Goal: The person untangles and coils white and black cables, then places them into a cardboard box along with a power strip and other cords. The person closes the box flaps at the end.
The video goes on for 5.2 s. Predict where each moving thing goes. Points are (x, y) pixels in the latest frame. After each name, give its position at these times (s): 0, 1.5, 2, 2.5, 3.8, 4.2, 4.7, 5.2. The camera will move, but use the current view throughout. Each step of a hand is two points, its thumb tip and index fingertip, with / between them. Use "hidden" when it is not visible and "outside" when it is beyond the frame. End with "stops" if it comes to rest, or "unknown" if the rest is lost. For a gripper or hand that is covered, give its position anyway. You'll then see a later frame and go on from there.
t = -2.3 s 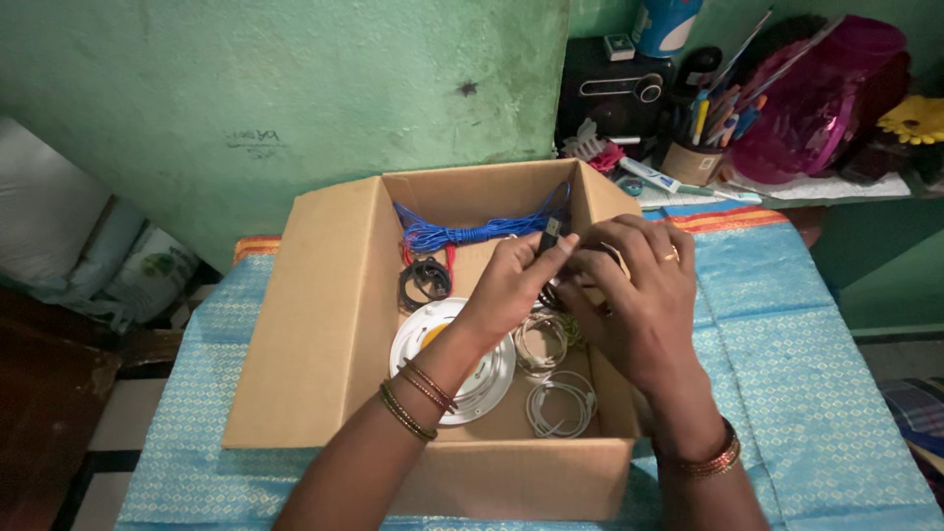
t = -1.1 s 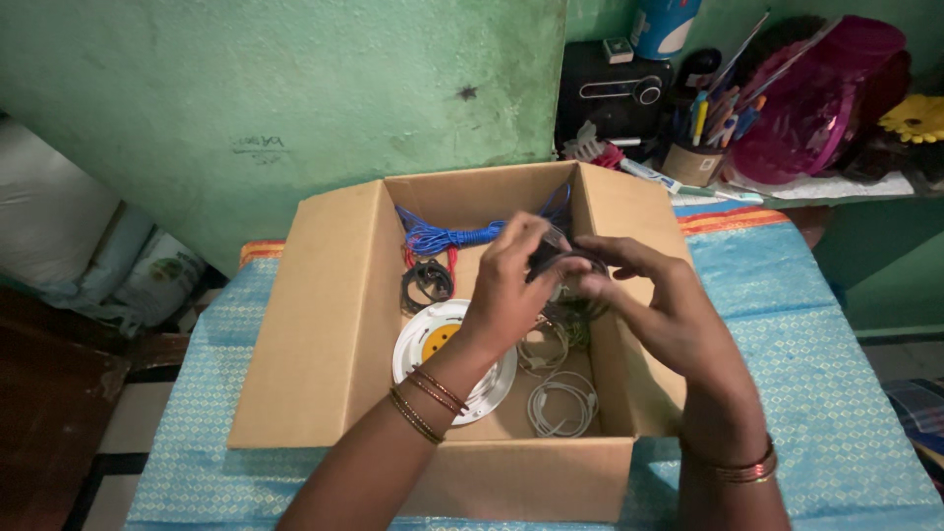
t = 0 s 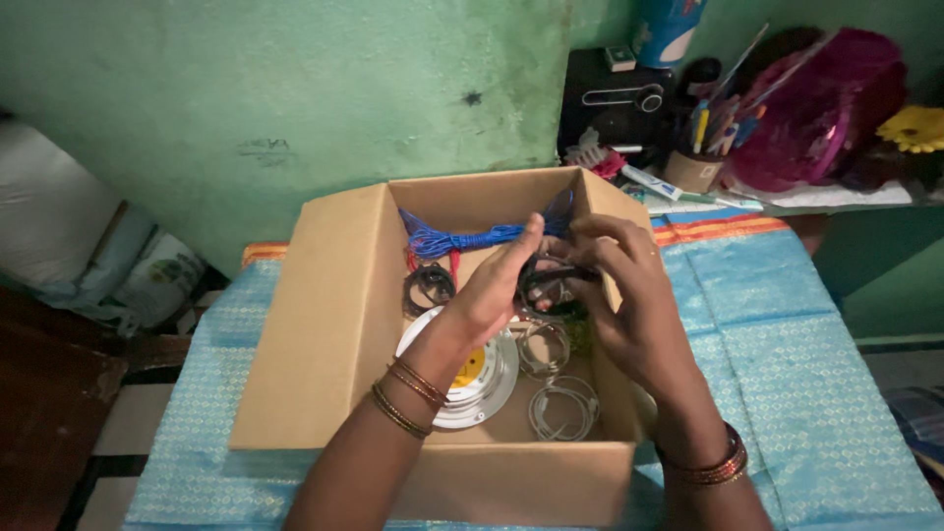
black coiled USB cable: (555, 288) (569, 300) (589, 272) (578, 279) (567, 277) (584, 314) (537, 390) (537, 376)
left hand: (527, 220)/(575, 250) (549, 245)/(542, 263) (577, 273)/(590, 262) (568, 256)/(557, 248) (558, 278)/(557, 219) (528, 383)/(499, 373) (476, 394)/(482, 388) (494, 357)/(502, 348)
right hand: (574, 283)/(577, 254) (578, 288)/(581, 270) (606, 261)/(613, 249) (597, 268)/(593, 264) (596, 262)/(589, 247) (619, 298)/(611, 287) (572, 378)/(556, 366) (569, 366)/(549, 354)

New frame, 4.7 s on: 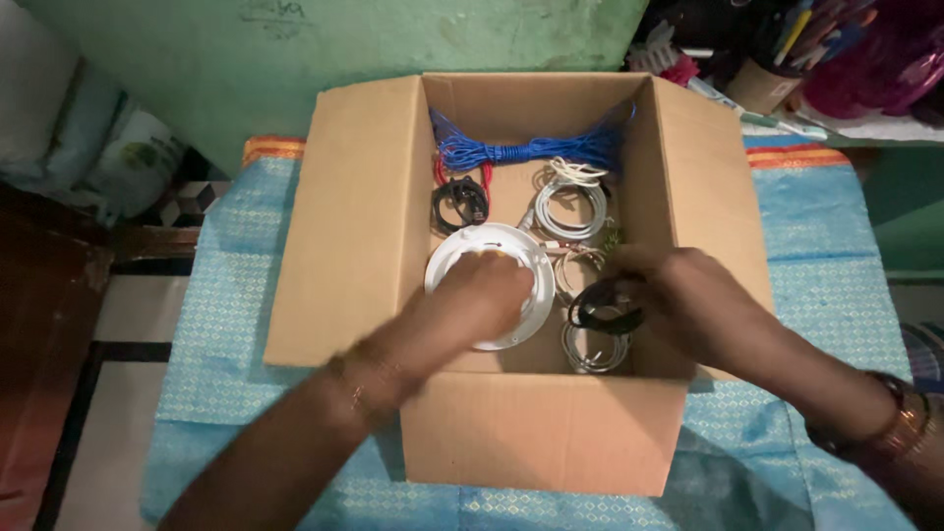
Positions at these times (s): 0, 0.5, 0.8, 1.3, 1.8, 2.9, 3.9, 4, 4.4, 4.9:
black coiled USB cable: (608, 305) (593, 279) (557, 201) (428, 156) (412, 146) (466, 342) stops
black bundled cord: (459, 205) (459, 205) (459, 205) (459, 205) (459, 205) hidden (530, 327) (530, 318) stops
white and yellow extension reel: (488, 286) (488, 286) (488, 286) (481, 306) (545, 252) (779, 173) (798, 225) (813, 219) stops
left hand: (512, 301)/(517, 295) (523, 263)/(530, 254) (543, 187)/(547, 181) (456, 154)/(459, 150) (442, 145)/(434, 132) (476, 205)/(481, 186) (542, 321)/(555, 283) (545, 282)/(550, 257) (562, 268)/(570, 259) (496, 193)/(493, 172)
right hand: (627, 292)/(608, 279) (617, 279)/(594, 264) (588, 193)/(581, 180) (489, 293)/(493, 244) (577, 257)/(573, 184) (834, 184)/(789, 158) (857, 235)/(807, 200) (867, 235)/(816, 197) stops

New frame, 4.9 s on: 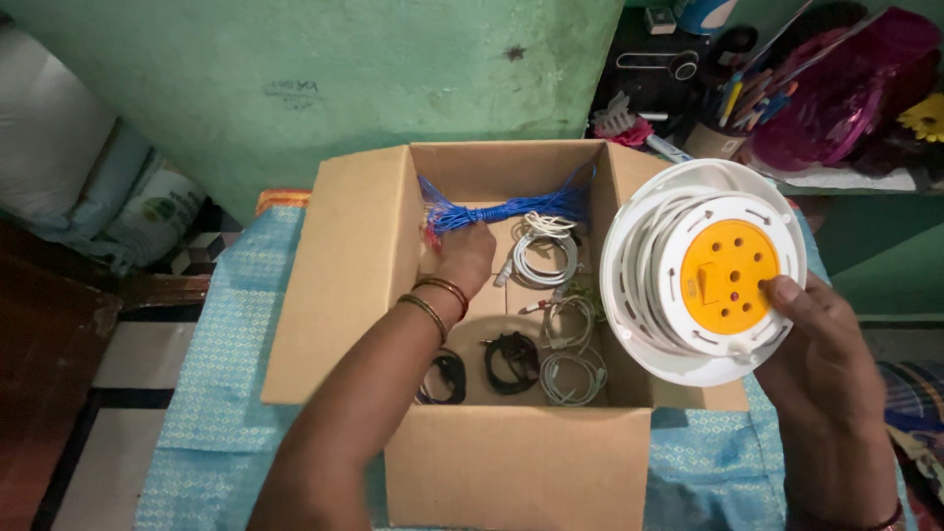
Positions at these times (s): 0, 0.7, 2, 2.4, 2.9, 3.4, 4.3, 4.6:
white and yellow extension reel: (708, 274) (709, 279) (769, 278) (769, 288) (770, 294) (770, 292) (657, 216) (662, 225)
red coiled wire: (434, 236) (441, 301) hidden (456, 328) stops
thick white coiled cable: (544, 260) (544, 260) (544, 260) (544, 260) (543, 260) (558, 245) (548, 241) (548, 241)
beige coiled cable: (566, 322) (566, 322) (566, 322) (566, 322) (566, 322) (566, 322) (530, 282) (502, 230)
left hand: (479, 251)/(477, 232) (480, 326)/(481, 326) (548, 233)/(556, 231) (484, 246)/(489, 247) (499, 256)/(499, 249) (519, 239)/(512, 206) (525, 261)/(516, 255) (502, 222)/(483, 212)
right hand: (777, 285)/(745, 254) (779, 292)/(748, 264) (844, 297)/(795, 267) (841, 309)/(792, 271) (836, 317)/(792, 280) (841, 311)/(788, 275) (725, 221)/(692, 198) (733, 229)/(696, 210)

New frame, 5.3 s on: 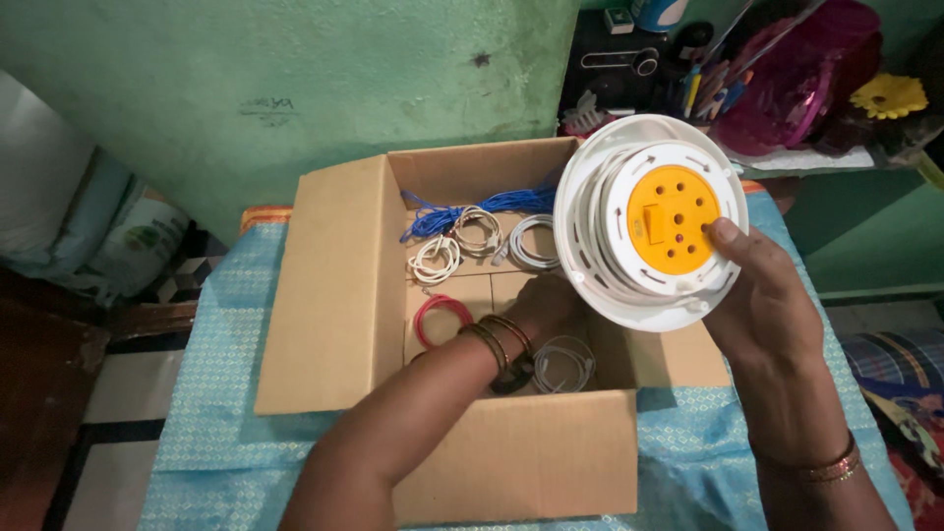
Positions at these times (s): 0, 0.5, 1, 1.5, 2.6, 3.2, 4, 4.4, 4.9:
white and yellow extension reel: (655, 223) (585, 223) (493, 270) (491, 296) (476, 295) stops
beige coiled cable: (476, 232) (476, 232) (476, 232) (476, 232) (458, 236) (489, 217) (478, 212) (475, 211) (467, 223)
green and yellow wire bundle: hidden hidden (408, 186) (403, 185) (411, 191) (422, 201) hidden hidden hidden
left hand: (586, 304)/(590, 288) (455, 267)/(456, 264) (426, 211)/(406, 202) (430, 212)/(406, 201) (433, 215)/(413, 204) (435, 229)/(411, 210) (452, 249)/(456, 242) stops
right hand: (716, 227)/(679, 200) (652, 207)/(634, 192) (534, 242)/(555, 209) (536, 268)/(554, 258) (473, 257)/(474, 243) (488, 234)/(491, 231) (489, 225)/(481, 220) (492, 231)/(478, 221) (471, 245)/(468, 239)

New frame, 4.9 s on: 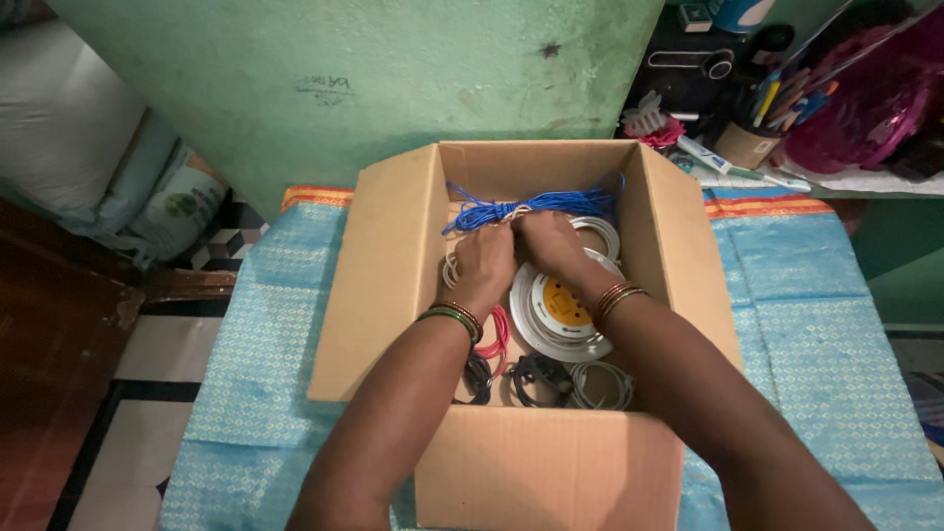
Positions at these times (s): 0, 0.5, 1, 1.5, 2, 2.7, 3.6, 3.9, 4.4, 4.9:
thick white coiled cable: (593, 237) (593, 237) hidden hidden hidden (585, 268) (568, 224) (565, 225) (580, 231) (580, 231)
left hand: (500, 245)/(501, 240) (493, 233)/(488, 226) (491, 241)/(480, 207) (490, 241)/(470, 208) (494, 236)/(485, 213) (501, 240)/(505, 239) (505, 268)/(508, 261) (507, 261)/(508, 255) (505, 257)/(508, 252) (505, 253)/(509, 249)
right hand: (515, 242)/(512, 236) (520, 241)/(518, 232) (575, 220)/(584, 207) (574, 222)/(577, 216) (581, 211)/(584, 208) (564, 271)/(566, 258) (566, 246)/(570, 230) (572, 233)/(571, 224) (600, 380)/(568, 368) (616, 375)/(597, 365)

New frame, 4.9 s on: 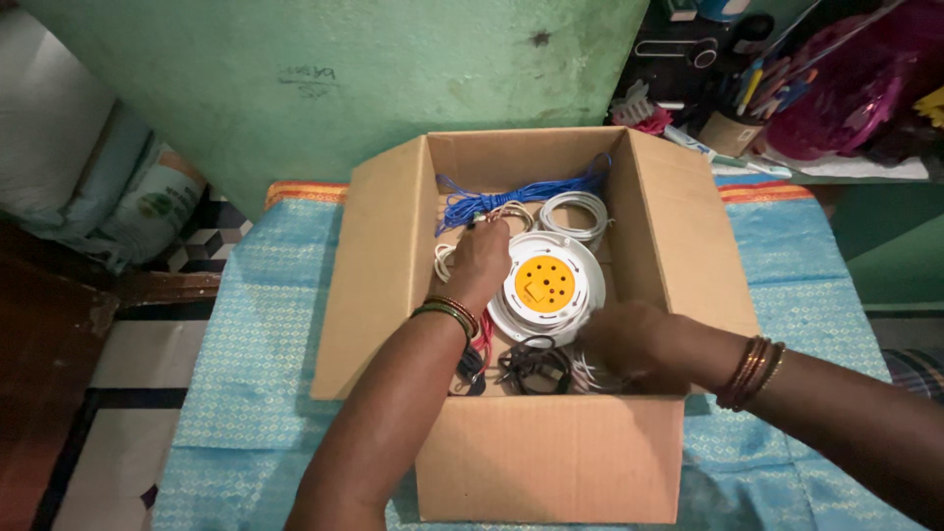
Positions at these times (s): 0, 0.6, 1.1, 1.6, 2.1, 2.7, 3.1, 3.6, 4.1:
white and yellow extension reel: (546, 288) (546, 288) (546, 288) (546, 288) (544, 291) (565, 301) stops
left hand: (497, 242)/(500, 238) (496, 241)/(499, 240) (497, 228)/(493, 223) (498, 228)/(489, 214) (488, 222)/(481, 193) (494, 225)/(480, 196) (483, 249)/(467, 211) (497, 239)/(467, 202) (470, 216)/(470, 217)
right hand: (610, 359)/(591, 350) (538, 378)/(540, 374) (559, 365)/(558, 362) (533, 383)/(539, 379) (541, 319)/(504, 258) (531, 255)/(525, 215) (549, 209)/(567, 177) (549, 234)/(576, 213) (532, 219)/(528, 207)

